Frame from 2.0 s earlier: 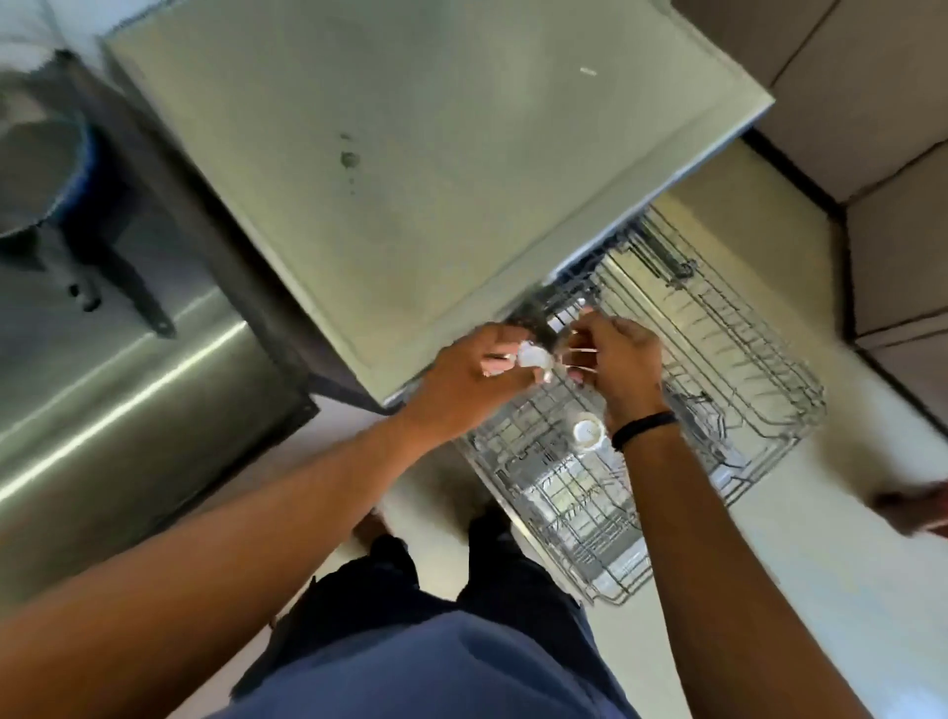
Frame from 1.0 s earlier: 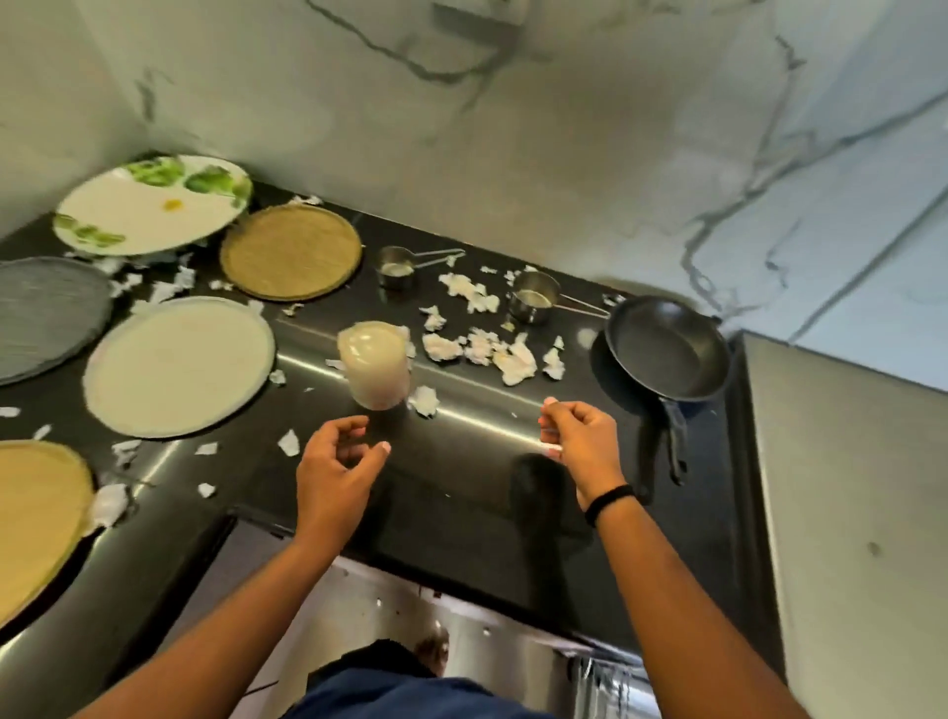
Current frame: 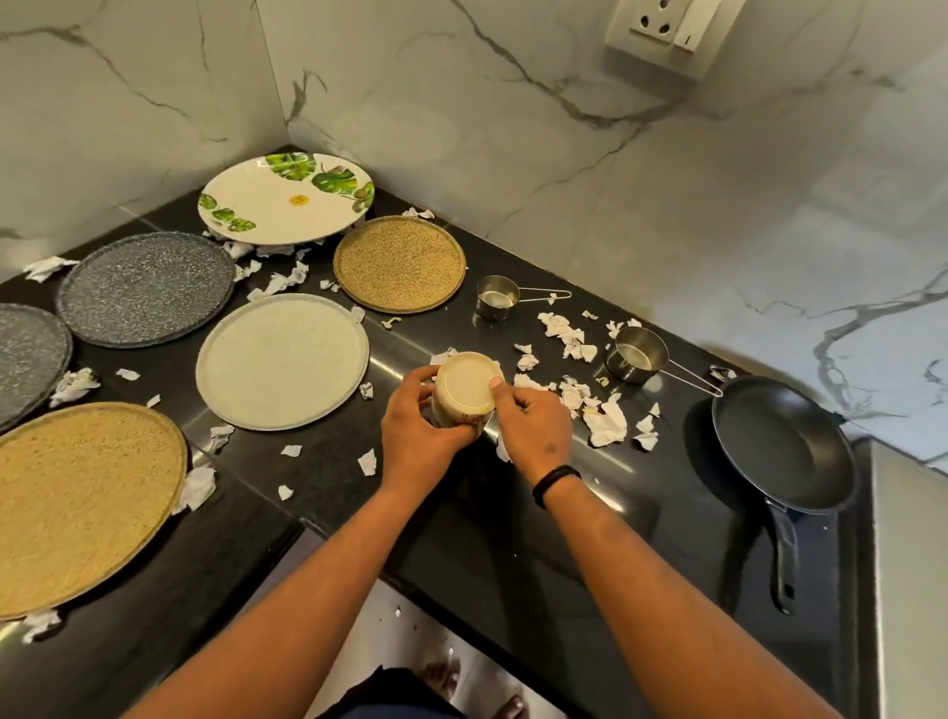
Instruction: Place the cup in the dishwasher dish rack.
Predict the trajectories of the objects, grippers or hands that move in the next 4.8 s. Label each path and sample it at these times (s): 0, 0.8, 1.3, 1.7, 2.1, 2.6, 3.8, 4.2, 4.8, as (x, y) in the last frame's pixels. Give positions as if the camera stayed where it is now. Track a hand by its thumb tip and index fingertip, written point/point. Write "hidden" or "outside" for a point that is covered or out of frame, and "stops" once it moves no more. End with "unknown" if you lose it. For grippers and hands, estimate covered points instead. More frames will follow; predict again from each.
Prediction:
cream mug with red flowers: (465, 391) (665, 504) outside outside outside outside outside stops
left hand: (479, 427)/(443, 370) (661, 562)/(647, 469) outside outside outside outside outside outside outside
right hand: (498, 378)/(505, 420) (691, 518)/(699, 495) outside outside outside outside outside outside outside

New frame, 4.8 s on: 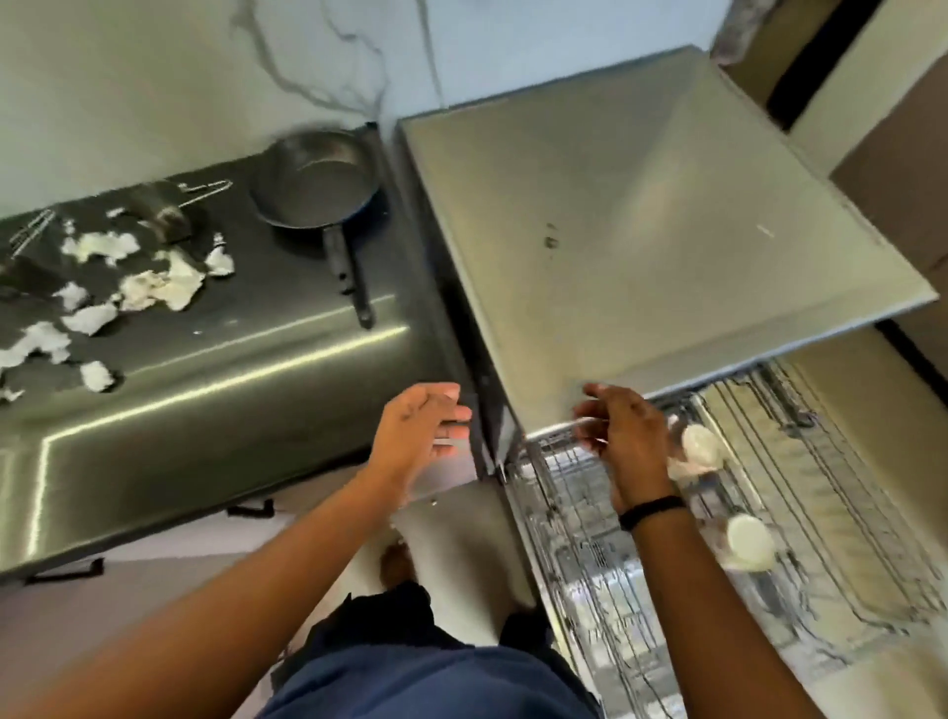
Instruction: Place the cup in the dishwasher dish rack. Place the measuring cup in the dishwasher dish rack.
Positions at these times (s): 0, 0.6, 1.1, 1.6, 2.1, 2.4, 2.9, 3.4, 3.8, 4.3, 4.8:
small steel measuring cup: (18, 274) (18, 274) (18, 274) (18, 274) outside outside (133, 314) (452, 344) (650, 461) (592, 491) (583, 491)
left hand: (450, 398)/(459, 395) (60, 378)/(40, 363) (26, 388)/(28, 386) (35, 390)/(29, 381) (35, 389)/(28, 379) (12, 382)/(8, 379) (61, 316)/(100, 318) (416, 335)/(428, 320) (640, 450)/(636, 442) (598, 481)/(591, 471) (575, 487)/(584, 465)
right hand: (598, 395)/(584, 393) (205, 329)/(198, 338) (28, 289)/(22, 298) (28, 206)/(58, 211) (31, 220)/(27, 236) (54, 237)/(41, 254) (213, 268)/(198, 286) (554, 362)/(536, 367) (756, 503)/(735, 503) (639, 559)/(634, 552) (614, 567)/(611, 547)

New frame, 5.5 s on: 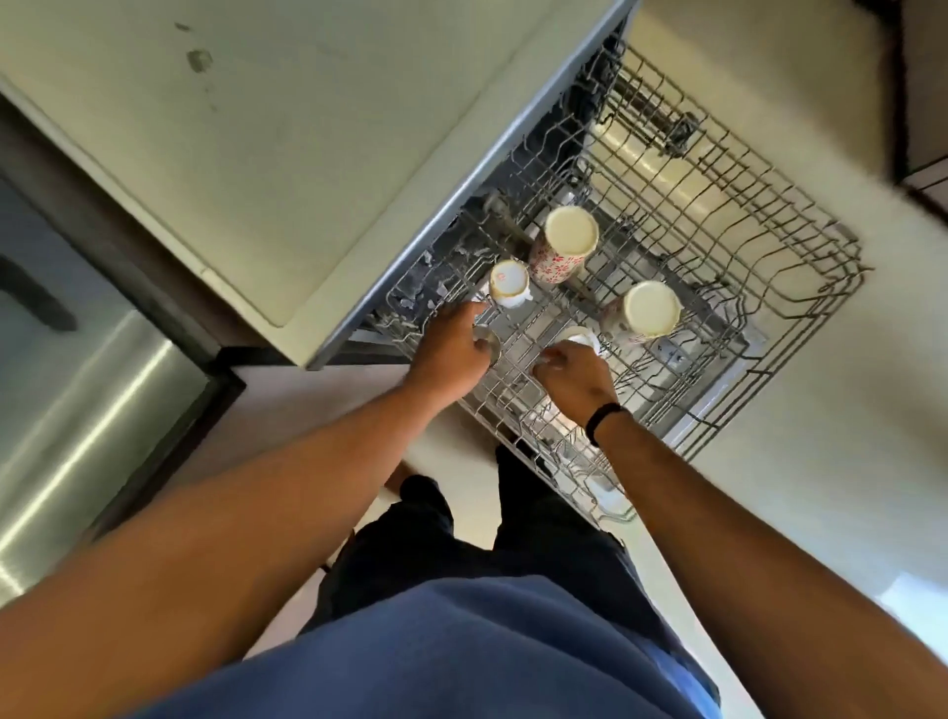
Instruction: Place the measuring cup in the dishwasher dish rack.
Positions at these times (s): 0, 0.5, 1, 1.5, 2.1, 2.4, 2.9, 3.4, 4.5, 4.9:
large steel measuring cup: outside outside outside outside outside outside outside outside (672, 195) (663, 182)
left hand: (485, 338)/(482, 304) (369, 383)/(375, 361) outside outside outside outside outside outside (649, 211)/(621, 66) (564, 144)/outside
right hand: (536, 365)/(538, 355) (429, 338)/(420, 349) outside outside outside outside outside outside (804, 243)/(769, 238) (749, 215)/(731, 221)

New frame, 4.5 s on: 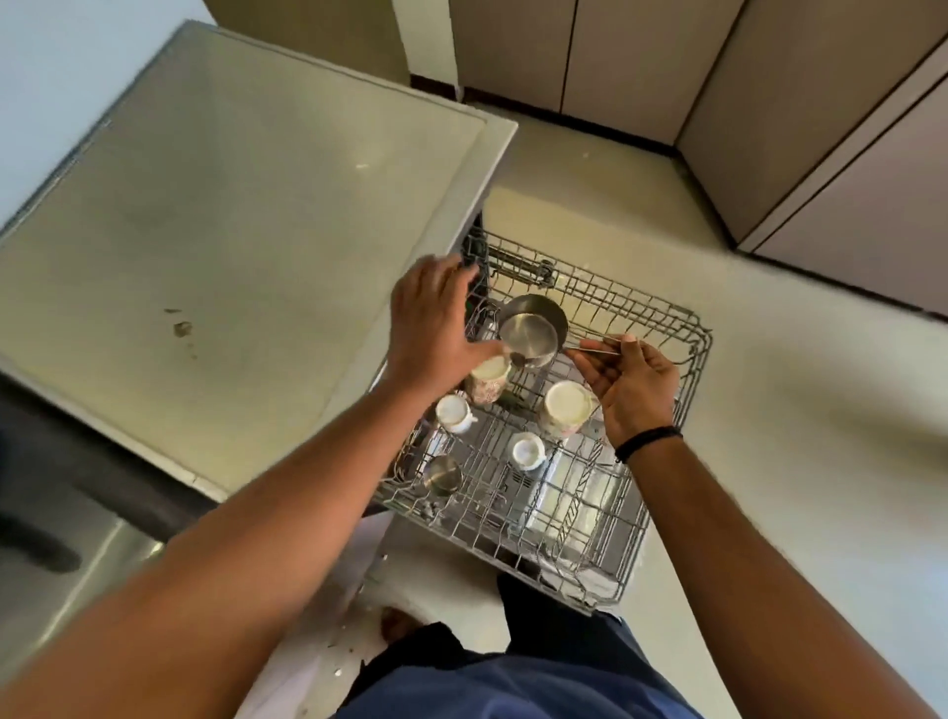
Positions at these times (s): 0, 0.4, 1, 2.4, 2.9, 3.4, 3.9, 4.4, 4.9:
large steel measuring cup: (530, 331) (540, 312) (516, 295) stops
left hand: (514, 347)/(467, 270) (453, 313)/(457, 222) (452, 304)/(454, 221) (427, 361)/(407, 288) (323, 527)/(312, 484) (424, 597)/(422, 575) (575, 622)/(553, 593) (603, 603)/(583, 585) (668, 484)/(642, 475)
right hand: (624, 339)/(602, 342) (605, 319)/(597, 325) (570, 308)/(564, 311) (497, 373)/(488, 375) (384, 492)/(380, 498) (480, 508)/(472, 516) (617, 517)/(609, 530) (622, 511)/(627, 524) (660, 418)/(681, 424)

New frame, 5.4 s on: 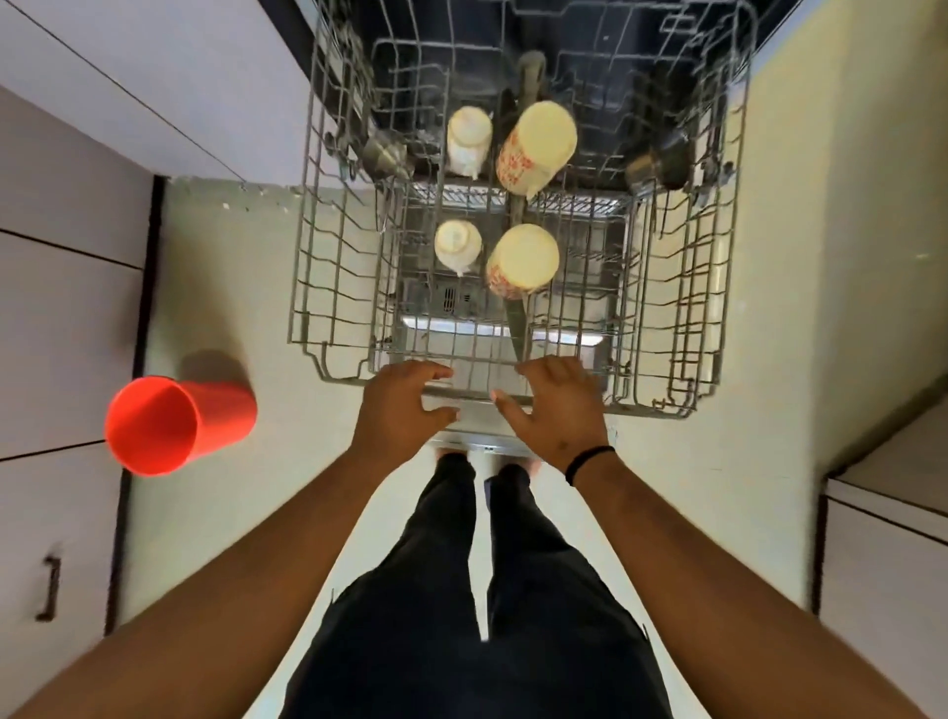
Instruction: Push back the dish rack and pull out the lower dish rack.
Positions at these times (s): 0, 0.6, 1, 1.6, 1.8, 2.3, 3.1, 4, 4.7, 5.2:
cream mug with red flowers: (521, 261) (521, 261) (521, 214) (527, 174) (528, 159) (537, 87) outside outside stops
small steel measuring cup: (385, 156) (385, 156) (389, 114) (396, 79) (397, 66) outside hidden hidden hidden hidden
large steel measuring cup: (659, 163) (659, 163) (657, 121) (663, 83) (665, 68) outside hidden hidden hidden hidden
upper wire dish rack: (511, 222) (511, 238) (514, 198) (519, 156) (520, 143) (527, 64) outside outside stops
left hand: (457, 417)/(449, 378) (459, 395)/(459, 392) (465, 349)/(463, 347) (474, 306)/(470, 309) (477, 292)/(473, 292) (477, 220)/(477, 216) (500, 44)/(492, 36) (479, 112)/(466, 56) (129, 283)/(40, 176) outside
right hand: (500, 393)/(523, 374) (485, 408)/(520, 408) (480, 348)/(524, 360) (487, 319)/(530, 323) (489, 301)/(534, 307) (496, 223)/(536, 218) (510, 65)/(556, 56) (530, 37)/(551, 40) (177, 101)/(200, 137) outside

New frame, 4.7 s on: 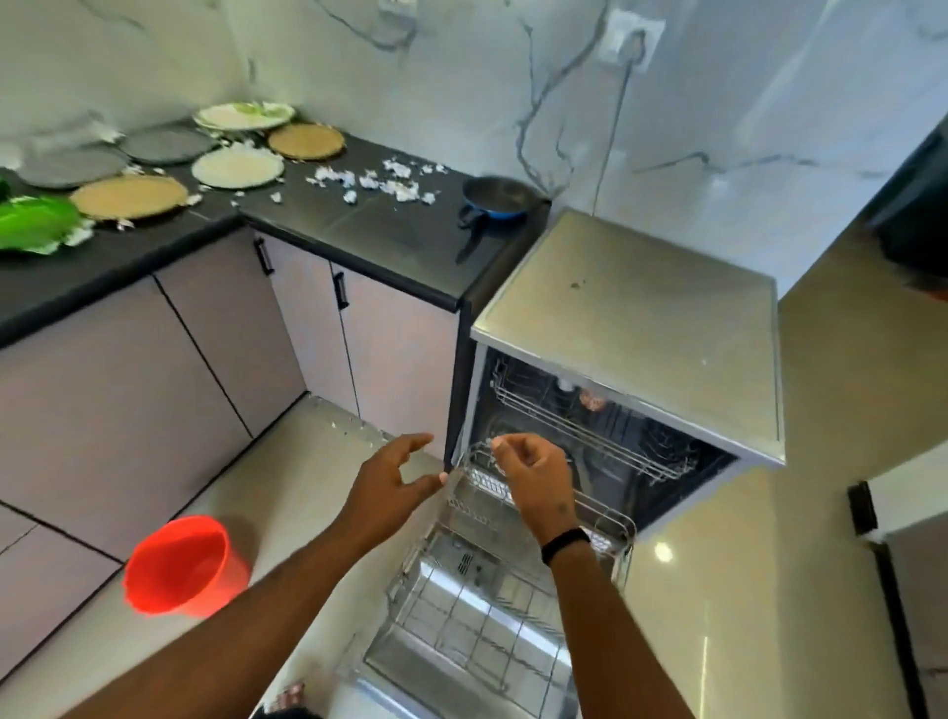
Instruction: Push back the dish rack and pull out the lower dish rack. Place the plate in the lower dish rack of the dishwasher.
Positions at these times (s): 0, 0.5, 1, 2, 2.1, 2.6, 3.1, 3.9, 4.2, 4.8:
round off-white plate: (237, 166) (237, 166) (237, 166) (237, 166) (237, 166) (237, 166) (235, 167) (239, 159) (268, 160) (373, 193)
left hand: (444, 475)/(432, 433) (221, 362)/(218, 324) (168, 308)/(159, 267) (291, 199)/(280, 179) (285, 194)/(275, 174) (229, 154)/(219, 143) (209, 155)/(193, 154) (199, 138)/(198, 134) (233, 134)/(231, 129) (350, 156)/(355, 157)
right hand: (497, 440)/(494, 448) (313, 315)/(320, 319) (264, 258)/(271, 262) (330, 174)/(334, 177) (322, 170)/(326, 172) (281, 146)/(287, 148) (258, 151)/(273, 155) (276, 148)/(274, 140) (301, 144)/(299, 137) (402, 182)/(410, 180)

